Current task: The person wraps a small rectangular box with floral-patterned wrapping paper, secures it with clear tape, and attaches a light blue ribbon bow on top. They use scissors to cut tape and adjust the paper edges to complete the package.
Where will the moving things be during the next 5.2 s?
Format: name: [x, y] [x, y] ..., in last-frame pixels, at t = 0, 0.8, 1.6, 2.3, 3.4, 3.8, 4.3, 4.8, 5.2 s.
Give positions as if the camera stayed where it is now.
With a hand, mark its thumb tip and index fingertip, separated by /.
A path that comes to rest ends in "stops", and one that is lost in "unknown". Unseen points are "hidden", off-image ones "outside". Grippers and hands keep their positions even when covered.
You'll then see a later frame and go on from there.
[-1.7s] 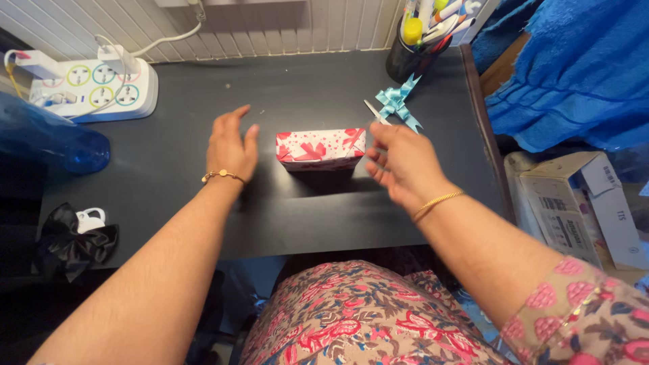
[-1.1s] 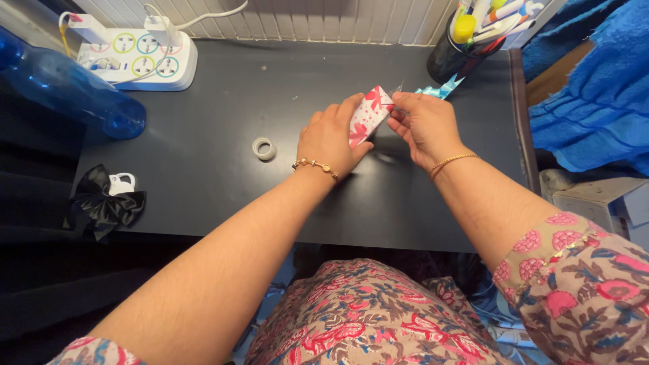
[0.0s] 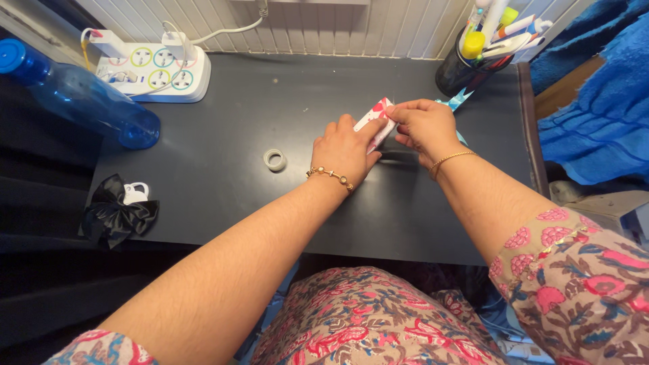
small box wrapped in red and white floral paper: [374, 124] [375, 123] [374, 122] [374, 122] [374, 123] [373, 122] [377, 132] [372, 143] [370, 143]
red-handled scissors: hidden [436, 146] [429, 153] [422, 146] [428, 147] [436, 142] [438, 136] [441, 159] [435, 162]
left hand: [376, 158]/[383, 119] [367, 154]/[388, 116] [363, 151]/[385, 121] [363, 151]/[386, 120] [362, 149]/[385, 119] [362, 149]/[385, 119] [381, 147]/[385, 99] [390, 148]/[389, 108] [390, 146]/[390, 105]
right hand: [389, 110]/[394, 112] [443, 173]/[459, 159] [429, 180]/[454, 190] [419, 172]/[447, 183] [426, 181]/[456, 181] [432, 174]/[461, 179] [429, 162]/[456, 178] [439, 193]/[464, 189] [434, 194]/[461, 191]

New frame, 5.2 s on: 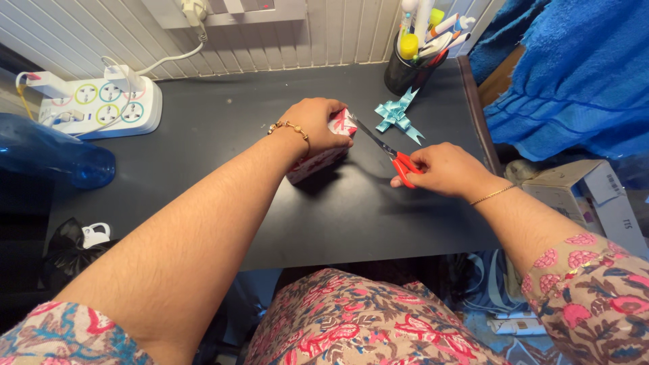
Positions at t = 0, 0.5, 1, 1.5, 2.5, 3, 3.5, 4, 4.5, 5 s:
small box wrapped in red and white floral paper: [327, 146] [326, 145] [325, 141] [312, 144] stops
red-handled scissors: [391, 155] [393, 154] [400, 161] [382, 157] [365, 170] stops
roll of clear tape: [232, 174] [232, 174] [232, 174] [232, 174] [265, 103] [291, 70] [296, 50] [304, 93] [316, 115] [323, 121]
left hand: [348, 146]/[343, 108] [348, 144]/[342, 105] [349, 158]/[338, 98] [301, 176]/[286, 141] [268, 123]/[263, 110] [283, 52]/[287, 78] [296, 42]/[298, 56] [290, 55]/[322, 92] [322, 82]/[325, 94] [325, 89]/[326, 75]
right hand: [395, 186]/[421, 180] [396, 183]/[423, 179] [401, 188]/[427, 190] [394, 177]/[411, 175] [310, 121]/[306, 86] [317, 105]/[319, 61] [314, 78]/[316, 81] [334, 75]/[335, 77] [346, 61]/[348, 66] [353, 65]/[350, 68]

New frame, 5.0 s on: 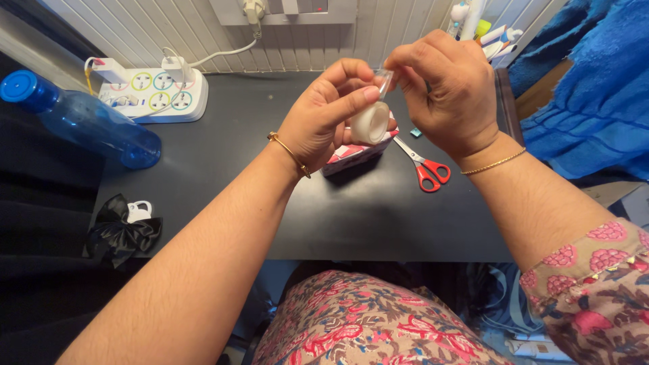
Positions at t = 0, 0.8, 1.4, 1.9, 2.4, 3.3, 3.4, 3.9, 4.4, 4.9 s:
red-handled scissors: [419, 160] [418, 156] [440, 121] [429, 125] [429, 123] [443, 151] [434, 160] [429, 172] stops
roll of clear tape: [370, 122] [350, 117] [322, 98] [339, 99] [348, 113] [343, 118] [342, 120] [333, 113] [293, 149] hidden
small piece of clear tape: hidden hidden hidden hidden hidden [364, 67] [365, 69] [374, 78] [381, 75] [410, 80]
left hand: [371, 90]/[372, 77] [363, 102]/[358, 80] [333, 85]/[332, 51] [349, 86]/[350, 51] [362, 103]/[367, 65] [352, 112]/[344, 26] [350, 113]/[342, 19] [310, 79]/[358, 24] [310, 138]/[291, 94] [344, 189]/[324, 124]
right hand: [400, 69]/[396, 72] [425, 182]/[443, 165] [445, 156]/[472, 164] [436, 160]/[454, 163] [446, 158]/[448, 156] [451, 178]/[468, 175] [444, 181]/[465, 178] [375, 72]/[371, 53] [392, 74]/[391, 73] [420, 84]/[417, 84]

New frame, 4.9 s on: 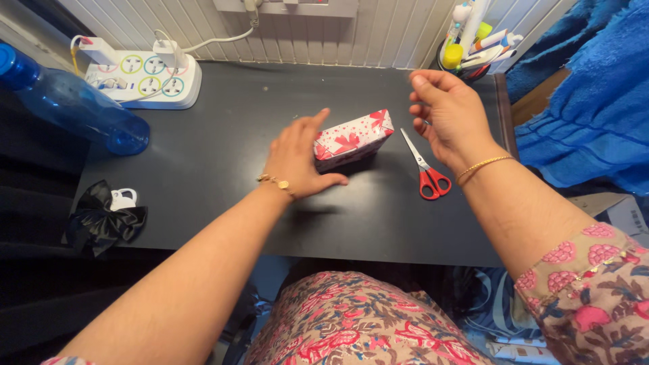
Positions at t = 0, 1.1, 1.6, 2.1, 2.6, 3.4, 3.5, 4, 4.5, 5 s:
small box wrapped in red and white floral paper: [352, 140] [353, 146] [352, 154] stops
small piece of clear tape: [408, 75] hidden hidden [356, 75] [354, 97] [351, 111] [348, 114] [341, 118] hidden hidden
left hand: [337, 183]/[320, 116] [335, 127]/[325, 128] [345, 80]/[364, 108] [346, 74]/[346, 85] [344, 94]/[336, 98] [352, 127]/[331, 116] [346, 124]/[331, 115] [328, 128]/[330, 114] [327, 126]/[330, 114] [346, 133]/[332, 115]
right hand: [418, 80]/[414, 80] [376, 143]/[372, 143] [379, 80]/[376, 77] [382, 90]/[384, 63] [360, 91]/[362, 99] [358, 105]/[358, 107] [355, 112]/[355, 115] [348, 118]/[350, 120] [346, 130]/[353, 100] [344, 101]/[358, 119]

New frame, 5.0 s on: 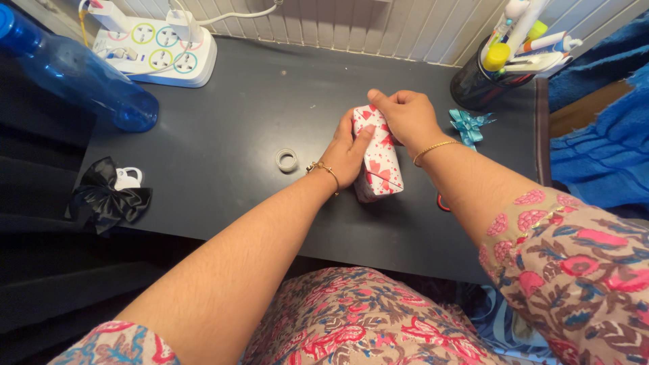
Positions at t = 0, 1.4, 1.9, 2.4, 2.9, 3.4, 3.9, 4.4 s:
small box wrapped in red and white floral paper: [377, 152] [397, 90] [393, 126] [387, 145] stops
roll of clear tape: [287, 160] [287, 160] [290, 157] [292, 154] [349, 113] [347, 139] [350, 129] [356, 127]
left hand: [370, 127]/[355, 107] [353, 97]/[354, 103] [325, 120]/[318, 100] [288, 176]/[288, 160] [345, 132]/[341, 121] [364, 145]/[341, 144] [368, 131]/[364, 120] [372, 135]/[369, 112]
right hand: [371, 93]/[383, 113] [439, 80]/[427, 81] [421, 123]/[420, 130] [419, 140]/[433, 134] [358, 120]/[362, 108] [372, 128]/[374, 134] [390, 106]/[389, 114] [400, 103]/[400, 110]

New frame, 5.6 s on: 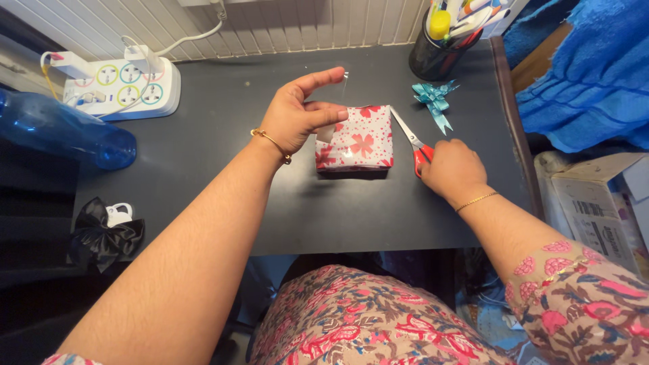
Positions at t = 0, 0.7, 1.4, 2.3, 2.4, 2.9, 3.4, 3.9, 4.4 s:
red-handled scissors: [416, 143] [405, 135] [401, 134] [400, 132] [400, 132] [429, 130] [419, 155] stops
roll of clear tape: [324, 130] [311, 128] [313, 135] [315, 139] [315, 139] [315, 138] [323, 141] [323, 146] hidden
small piece of clear tape: hidden hidden hidden [352, 87] [352, 87] [345, 80] [357, 84] [376, 87] hidden
left hand: [343, 116]/[341, 74] [329, 115]/[334, 74] [333, 122]/[342, 81] [336, 126]/[348, 85] [336, 127]/[348, 86] [336, 123]/[343, 78] [347, 131]/[345, 50] [342, 135]/[333, 60] [311, 138]/[291, 110]
right hand: [420, 168]/[441, 161] [420, 160]/[438, 165] [418, 159]/[430, 164] [419, 158]/[430, 166] [419, 158]/[428, 165] [435, 164]/[462, 161] [406, 92]/[399, 97] [376, 82]/[376, 86] [380, 147]/[379, 150]

